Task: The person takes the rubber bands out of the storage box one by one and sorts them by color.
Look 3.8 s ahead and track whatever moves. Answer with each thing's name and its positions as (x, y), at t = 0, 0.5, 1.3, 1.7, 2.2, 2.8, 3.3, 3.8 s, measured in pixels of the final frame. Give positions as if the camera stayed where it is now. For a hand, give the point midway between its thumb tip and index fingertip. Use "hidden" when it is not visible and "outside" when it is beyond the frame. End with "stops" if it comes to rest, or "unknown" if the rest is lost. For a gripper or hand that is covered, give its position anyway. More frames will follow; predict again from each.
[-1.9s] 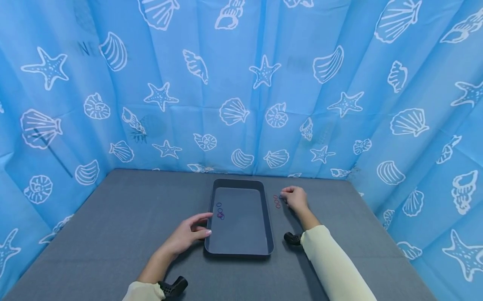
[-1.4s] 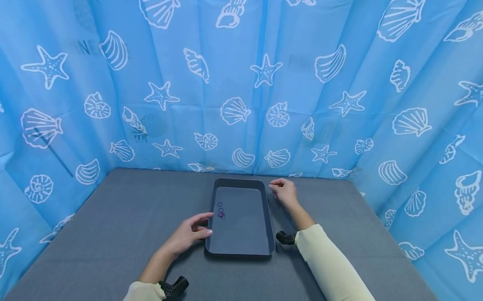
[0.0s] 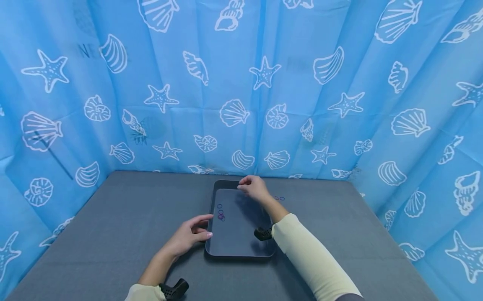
blue rubber band: (220, 206) (220, 206) (220, 206) (220, 207) (222, 207) (227, 203) (242, 196) (262, 194)
right hand: (244, 186) (235, 193) (225, 203) (225, 206) (227, 205) (234, 199) (248, 193) (268, 191)

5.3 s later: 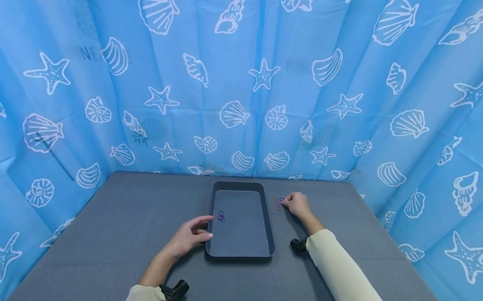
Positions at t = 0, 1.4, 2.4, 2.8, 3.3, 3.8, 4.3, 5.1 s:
right hand: (289, 204) (274, 184) (241, 190) (231, 202) (226, 210) (226, 212) (227, 211) (228, 206)

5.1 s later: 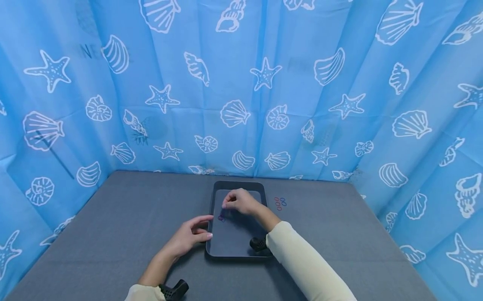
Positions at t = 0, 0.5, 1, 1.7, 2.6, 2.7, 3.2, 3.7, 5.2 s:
blue rubber band: (223, 211) (240, 201) (258, 204) (283, 210) stops
right hand: (228, 205) (245, 198) (263, 200) (290, 207) (294, 207) (293, 207) (292, 207) (291, 203) (251, 189)

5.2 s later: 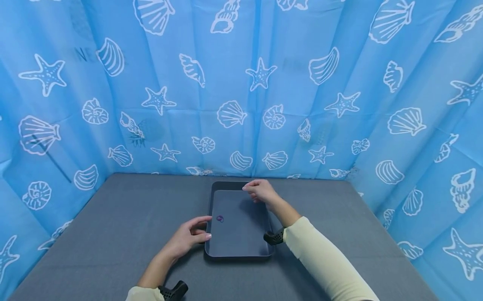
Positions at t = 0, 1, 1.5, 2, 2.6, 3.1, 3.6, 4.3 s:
right hand: (249, 189) (226, 207) (224, 215) (223, 218) (224, 218) (225, 218) (225, 217) (226, 213)

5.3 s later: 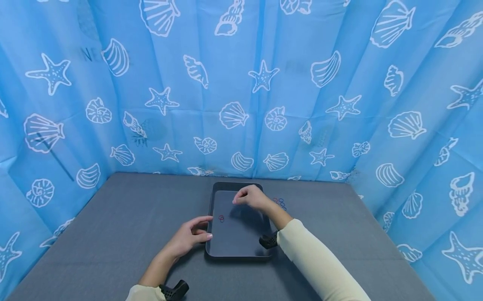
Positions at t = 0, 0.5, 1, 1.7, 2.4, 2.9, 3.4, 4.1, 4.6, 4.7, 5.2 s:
blue rubber band: (233, 206) (250, 200) (266, 204) (281, 214) (285, 214) stops
right hand: (239, 202) (255, 195) (272, 200) (287, 212) (291, 212) (292, 211) (292, 203) (270, 190) (252, 193) (249, 194) (234, 201)

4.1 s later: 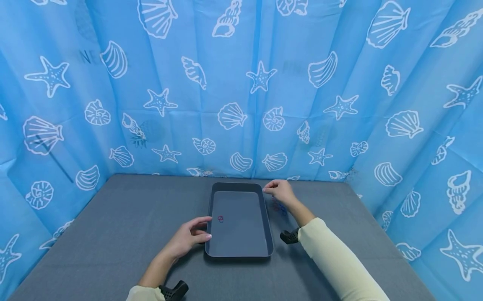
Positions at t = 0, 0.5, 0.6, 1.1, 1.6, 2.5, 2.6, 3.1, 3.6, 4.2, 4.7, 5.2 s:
red rubber band: (220, 218) (220, 218) (220, 218) (220, 218) (220, 218) (219, 217) (220, 217) (220, 218) (220, 218) (226, 215) (237, 207) (254, 203)
right hand: (269, 190) (251, 193) (247, 194) (233, 202) (226, 211) (225, 217) (225, 217) (225, 216) (226, 215) (232, 210) (244, 204) (260, 200)

